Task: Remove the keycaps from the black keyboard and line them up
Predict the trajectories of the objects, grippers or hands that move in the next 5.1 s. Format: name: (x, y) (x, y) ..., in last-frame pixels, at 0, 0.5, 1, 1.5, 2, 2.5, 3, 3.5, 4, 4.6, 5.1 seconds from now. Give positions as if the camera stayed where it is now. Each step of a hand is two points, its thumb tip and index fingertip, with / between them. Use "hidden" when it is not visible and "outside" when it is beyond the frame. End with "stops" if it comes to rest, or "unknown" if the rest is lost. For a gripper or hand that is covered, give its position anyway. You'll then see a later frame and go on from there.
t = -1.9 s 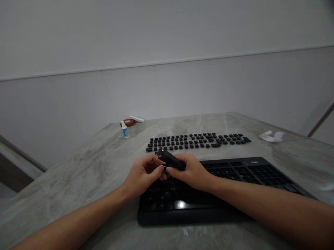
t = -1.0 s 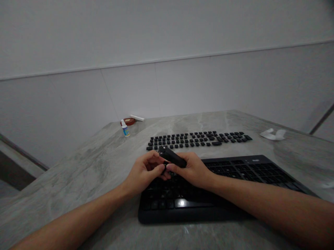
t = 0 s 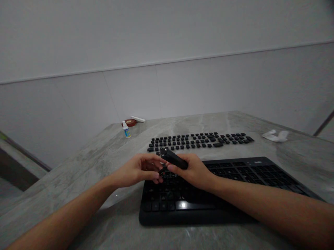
black keycap puller tool: (174, 158) (174, 159) (174, 159) (174, 158) (174, 160) (174, 159) (180, 150) (181, 149) (181, 150) (178, 153) (177, 155)
wide black keycap: (162, 174) (154, 195) (153, 194) (154, 185) (163, 169) (166, 171) (146, 150) (149, 157) (149, 157) (164, 160) (166, 165)
left hand: (160, 178)/(166, 168) (153, 205)/(163, 197) (151, 204)/(164, 197) (150, 189)/(164, 186) (162, 171)/(168, 169) (166, 171)/(170, 175) (148, 154)/(150, 149) (149, 159)/(151, 157) (148, 158)/(151, 156) (161, 160)/(164, 158) (164, 163)/(167, 166)
right hand: (169, 168)/(170, 171) (169, 165)/(179, 172) (169, 166)/(180, 173) (169, 167)/(181, 172) (169, 169)/(171, 169) (169, 168)/(171, 166) (173, 157)/(178, 163) (174, 156)/(182, 163) (174, 157)/(184, 163) (171, 163)/(170, 161) (170, 164)/(171, 168)

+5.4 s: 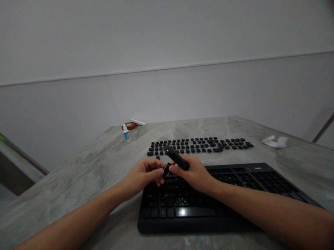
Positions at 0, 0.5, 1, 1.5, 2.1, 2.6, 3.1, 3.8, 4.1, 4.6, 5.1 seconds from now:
wide black keycap: (166, 169) (147, 157) (150, 158) (151, 159) (150, 159) (160, 160) (169, 168) (167, 166) (167, 166) (167, 169) (167, 170)
left hand: (166, 172)/(168, 171) (147, 159)/(148, 159) (147, 161)/(150, 159) (148, 162)/(152, 156) (151, 162)/(151, 157) (158, 162)/(159, 165) (167, 172)/(166, 177) (166, 169)/(165, 180) (166, 170)/(165, 179) (166, 175)/(163, 176) (165, 175)/(163, 174)
right hand: (170, 168)/(171, 171) (172, 163)/(176, 168) (173, 163)/(180, 169) (173, 162)/(182, 169) (175, 162)/(179, 169) (172, 165)/(173, 168) (169, 169)/(174, 174) (171, 168)/(172, 169) (171, 168)/(172, 168) (171, 170)/(171, 170) (171, 170)/(172, 172)

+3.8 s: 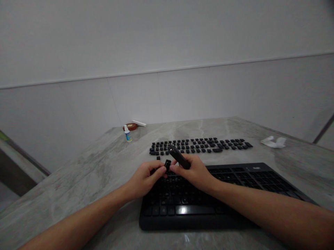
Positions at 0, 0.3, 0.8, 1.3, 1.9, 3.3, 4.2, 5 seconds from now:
black keycap puller tool: (179, 158) (180, 157) (179, 159) (177, 160) (183, 147) (186, 146) (184, 151) (192, 142)
wide black keycap: (168, 165) (167, 165) (168, 169) (167, 169) (178, 167) (166, 164) (174, 160) hidden
left hand: (166, 168)/(165, 179) (167, 169)/(165, 178) (167, 175)/(163, 175) (166, 174)/(163, 173) (157, 164)/(158, 165) (164, 162)/(167, 164) (175, 163)/(177, 158) (176, 179)/(177, 176)
right hand: (171, 167)/(172, 169) (172, 167)/(173, 168) (171, 169)/(171, 170) (171, 170)/(172, 171) (178, 156)/(178, 160) (181, 153)/(181, 158) (180, 159)/(178, 163) (184, 150)/(182, 155)

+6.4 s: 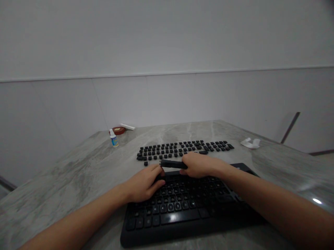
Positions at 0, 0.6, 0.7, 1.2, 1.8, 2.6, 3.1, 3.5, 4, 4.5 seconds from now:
black keycap puller tool: (170, 162) (176, 159) (179, 154) (185, 158) (178, 159) (177, 150) (175, 151) (174, 156) (172, 157) (171, 160)
left hand: (163, 182)/(163, 180) (164, 183)/(163, 181) (164, 183)/(163, 181) (168, 171)/(167, 171) (167, 170)/(170, 167) (172, 174)/(176, 172) (173, 173)/(176, 171) (173, 172)/(176, 169) stops

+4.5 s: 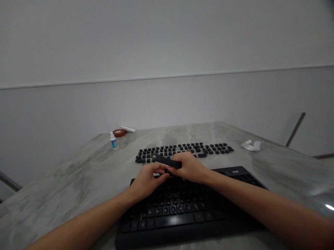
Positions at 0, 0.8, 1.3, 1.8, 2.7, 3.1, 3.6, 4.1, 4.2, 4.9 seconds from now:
black keycap puller tool: (168, 162) (168, 161) (169, 161) (173, 157) (170, 161) (171, 159) (171, 160) (172, 154) (172, 154) (169, 157)
wide black keycap: (168, 172) (169, 171) (168, 172) (169, 170) (166, 167) stops
left hand: (168, 175)/(171, 171) (168, 175)/(172, 170) (167, 174)/(172, 171) (166, 172)/(170, 168) (165, 170)/(165, 169) (165, 171)/(165, 170) (165, 171)/(166, 167) (164, 168)/(163, 165) (165, 168)/(164, 165) (165, 165)/(163, 169)
right hand: (171, 168)/(177, 171) (171, 167)/(176, 170) (170, 169)/(174, 172) (171, 167)/(168, 167) (171, 164)/(169, 167) (171, 164)/(170, 166) (168, 164)/(171, 167) (167, 163)/(167, 166) (167, 164)/(167, 167) (168, 168)/(165, 165)

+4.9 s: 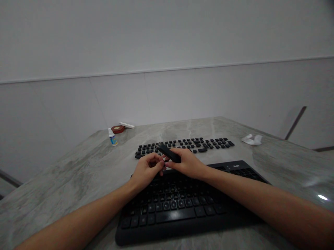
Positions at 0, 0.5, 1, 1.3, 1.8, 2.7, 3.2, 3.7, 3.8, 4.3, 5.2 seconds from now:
black keycap puller tool: (169, 153) (168, 154) (168, 154) (170, 150) (173, 149) stops
wide black keycap: (165, 164) (165, 164) (165, 161) (163, 159) (158, 150) (137, 165) (137, 164) (137, 164) (137, 164) (128, 168) (131, 164)
left hand: (166, 162)/(163, 165) (165, 165)/(163, 166) (164, 161)/(163, 163) (166, 164)/(165, 157) (158, 152)/(158, 150) (134, 169)/(136, 167) (135, 167)/(137, 165) (136, 166)/(137, 163) (135, 166)/(137, 163) (125, 167)/(132, 170) (129, 169)/(134, 165)
right hand: (168, 164)/(165, 161) (169, 165)/(165, 162) (168, 164)/(165, 162) (168, 160)/(166, 158) (168, 156)/(168, 157) (170, 153)/(173, 159) stops

